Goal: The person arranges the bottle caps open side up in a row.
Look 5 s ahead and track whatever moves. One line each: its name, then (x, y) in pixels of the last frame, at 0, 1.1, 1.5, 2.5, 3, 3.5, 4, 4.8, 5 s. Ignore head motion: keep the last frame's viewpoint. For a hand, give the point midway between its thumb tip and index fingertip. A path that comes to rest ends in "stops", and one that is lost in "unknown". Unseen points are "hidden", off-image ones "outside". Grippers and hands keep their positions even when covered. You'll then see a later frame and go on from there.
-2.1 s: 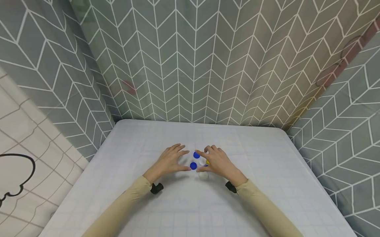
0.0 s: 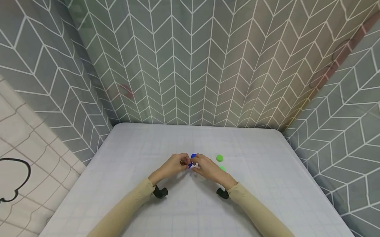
dark blue bottle cap: (190, 165) (188, 165) (189, 165) (188, 165) (180, 187) (175, 196) stops
left hand: (188, 167) (187, 168) (188, 164) (186, 169) (176, 191) (172, 201) (174, 202) (188, 167) (190, 161)
right hand: (190, 167) (188, 169) (188, 167) (188, 169) (180, 190) (176, 201) (176, 200) (193, 170) (196, 164)

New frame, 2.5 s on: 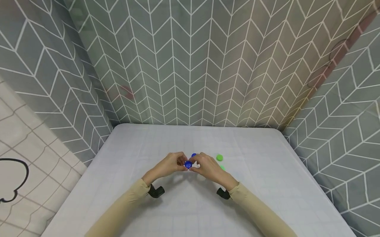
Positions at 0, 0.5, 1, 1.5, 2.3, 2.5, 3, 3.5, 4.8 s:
dark blue bottle cap: (188, 165) (180, 187) (176, 196) stops
left hand: (186, 168) (177, 190) (172, 200) (174, 201) (188, 167) (191, 160) (192, 158) (191, 161) (191, 161)
right hand: (188, 168) (180, 189) (177, 200) (176, 200) (193, 169) (197, 164) (197, 158) (194, 160) (193, 160)

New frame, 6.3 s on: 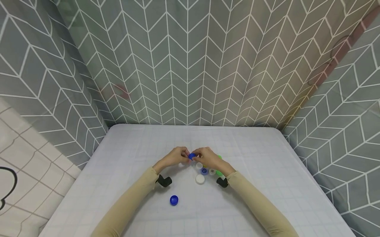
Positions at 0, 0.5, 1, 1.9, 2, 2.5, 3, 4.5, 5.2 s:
blue bottle cap: (192, 156) (194, 157) (191, 157) (192, 158) (192, 159) (191, 171) (189, 185) (189, 194) (189, 195)
left hand: (188, 160) (190, 158) (189, 159) (189, 160) (189, 162) (188, 176) (186, 189) (188, 193) (197, 175)
right hand: (191, 158) (191, 159) (191, 158) (191, 161) (190, 162) (190, 176) (189, 189) (188, 197) (201, 175)

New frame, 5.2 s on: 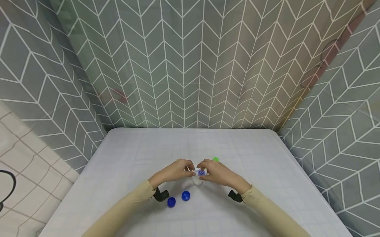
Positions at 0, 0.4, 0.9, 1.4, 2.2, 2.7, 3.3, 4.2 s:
large white bottle cap: (198, 180) (198, 180) (196, 179) (196, 174) (197, 164) (197, 164) (196, 162) (198, 178)
left hand: (194, 176) (195, 182) (194, 183) (194, 177) (195, 166) (195, 167) (195, 164) (196, 183)
right hand: (198, 176) (200, 181) (198, 182) (198, 177) (198, 165) (198, 165) (197, 164) (199, 182)

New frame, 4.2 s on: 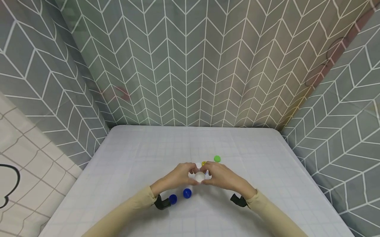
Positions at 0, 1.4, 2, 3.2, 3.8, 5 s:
large white bottle cap: (200, 176) (200, 195) stops
left hand: (198, 181) (199, 199) (199, 171) (197, 170) (196, 167) (200, 163)
right hand: (200, 180) (201, 198) (203, 168) (197, 170) (198, 167) (201, 162)

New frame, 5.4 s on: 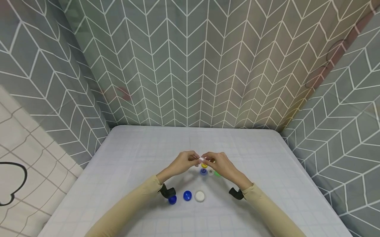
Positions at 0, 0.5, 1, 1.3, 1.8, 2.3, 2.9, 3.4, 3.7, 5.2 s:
small white bottle cap: (201, 159) (200, 161) (201, 162) (203, 162) (208, 172) (213, 190) (213, 196) stops
left hand: (200, 162) (198, 168) (200, 163) (201, 165) (206, 176) (211, 195) (211, 201) (211, 200) (210, 189) (201, 173)
right hand: (200, 161) (199, 163) (200, 165) (202, 165) (208, 176) (214, 194) (213, 201) (212, 199) (212, 189) (206, 174)

